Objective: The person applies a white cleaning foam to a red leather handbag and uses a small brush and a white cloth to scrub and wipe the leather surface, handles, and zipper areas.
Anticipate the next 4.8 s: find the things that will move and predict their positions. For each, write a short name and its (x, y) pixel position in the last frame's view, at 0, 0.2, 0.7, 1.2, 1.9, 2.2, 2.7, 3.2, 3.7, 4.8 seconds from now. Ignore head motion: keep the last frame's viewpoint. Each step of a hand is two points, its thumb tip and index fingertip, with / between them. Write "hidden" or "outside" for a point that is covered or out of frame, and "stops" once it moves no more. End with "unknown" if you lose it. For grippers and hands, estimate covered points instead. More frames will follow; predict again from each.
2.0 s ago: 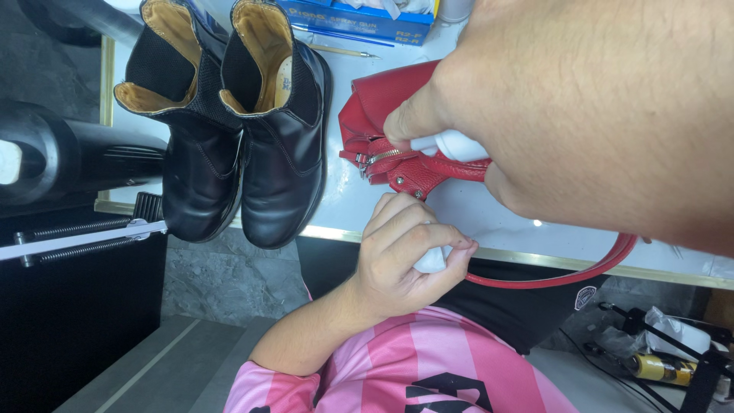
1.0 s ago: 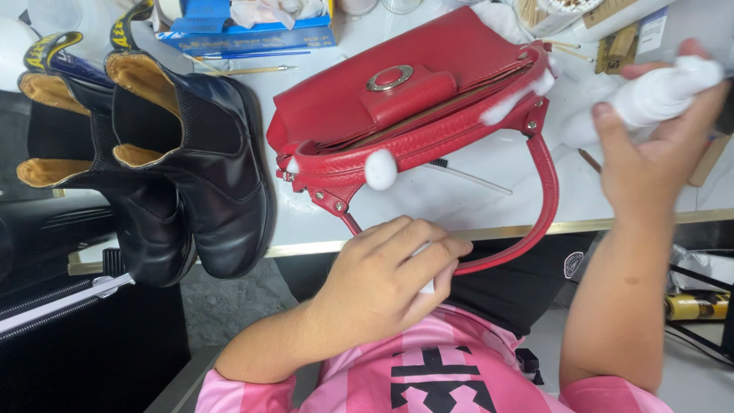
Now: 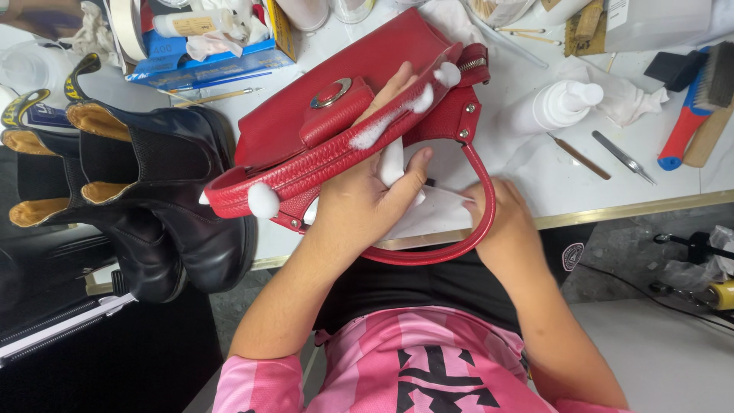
small white toothbrush-style brush: (456, 195) (551, 217) (468, 120) (462, 126) (437, 154) (397, 195) (435, 171) (404, 186) (441, 232) (517, 125)
crumpled white cloth: (393, 169) (392, 168) (389, 176) (384, 183) (350, 226) (354, 246) (357, 257) (358, 257) (362, 247) (376, 244)
left hand: (428, 158)/(410, 95) (425, 160)/(411, 102) (426, 167)/(407, 91) (418, 175)/(393, 96) (386, 211)/(356, 145) (387, 233)/(347, 157) (387, 239)/(333, 178) (386, 247)/(341, 188) (393, 243)/(367, 176) (414, 248)/(399, 177)
right hand: (471, 204)/(472, 195) (562, 234)/(566, 216) (487, 167)/(489, 145) (477, 165)/(477, 149) (448, 189)/(451, 172) (437, 211)/(438, 197) (468, 191)/(470, 177) (442, 203)/(443, 192) (486, 231)/(454, 204) (571, 134)/(554, 121)

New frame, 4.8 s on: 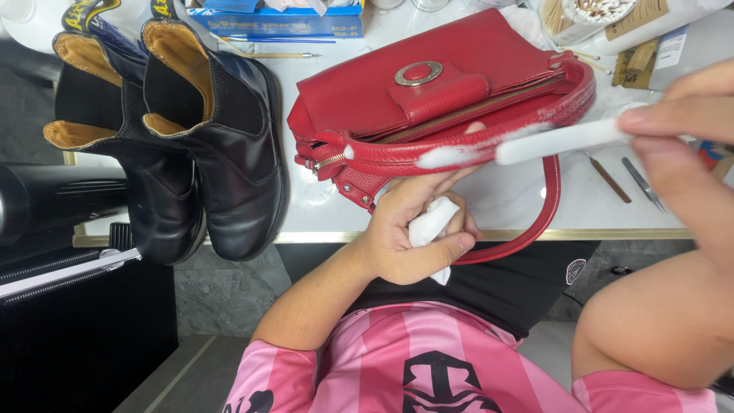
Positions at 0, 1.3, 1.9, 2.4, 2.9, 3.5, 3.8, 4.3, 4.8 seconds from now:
small white toothbrush-style brush: (596, 134) (537, 187) (606, 174) (526, 168) (411, 170) (453, 174) (396, 188) (638, 158) (368, 186)
crumpled white cloth: (432, 226) (431, 226) (540, 166) (588, 111) (610, 112) (621, 114) (615, 119) (597, 130) (594, 128)
left hand: (468, 236)/(475, 162) (467, 227)/(460, 155) (563, 127)/(562, 83) (628, 106)/(658, 60) (631, 111)/(659, 68) (627, 118)/(650, 75) (629, 123)/(650, 81) (628, 118)/(643, 72) (634, 118)/(648, 76)
right hand: (642, 153)/(631, 137) (548, 211)/(585, 188) (600, 225)/(637, 209) (519, 201)/(540, 185) (419, 200)/(427, 183) (456, 203)/(460, 186) (404, 217)/(405, 205) (613, 184)/(630, 177) (382, 215)/(386, 208)

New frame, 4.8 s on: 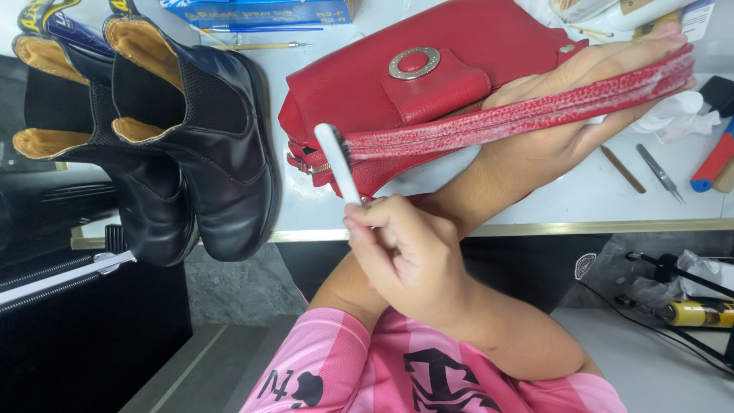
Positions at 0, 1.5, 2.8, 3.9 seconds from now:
red leather handbag: (422, 96) (423, 93) (422, 93) (456, 94)
small white toothbrush-style brush: (350, 192) (607, 159) (405, 176) (582, 173)
crumpled white cloth: (596, 119) (573, 119) (583, 102) (513, 157)
left hand: (642, 108)/(658, 61) (635, 110)/(640, 53) (658, 92)/(654, 38) (565, 145)/(567, 73)
right hand: (367, 222)/(370, 215) (573, 184)/(591, 190) (386, 203)/(397, 199) (572, 201)/(596, 196)

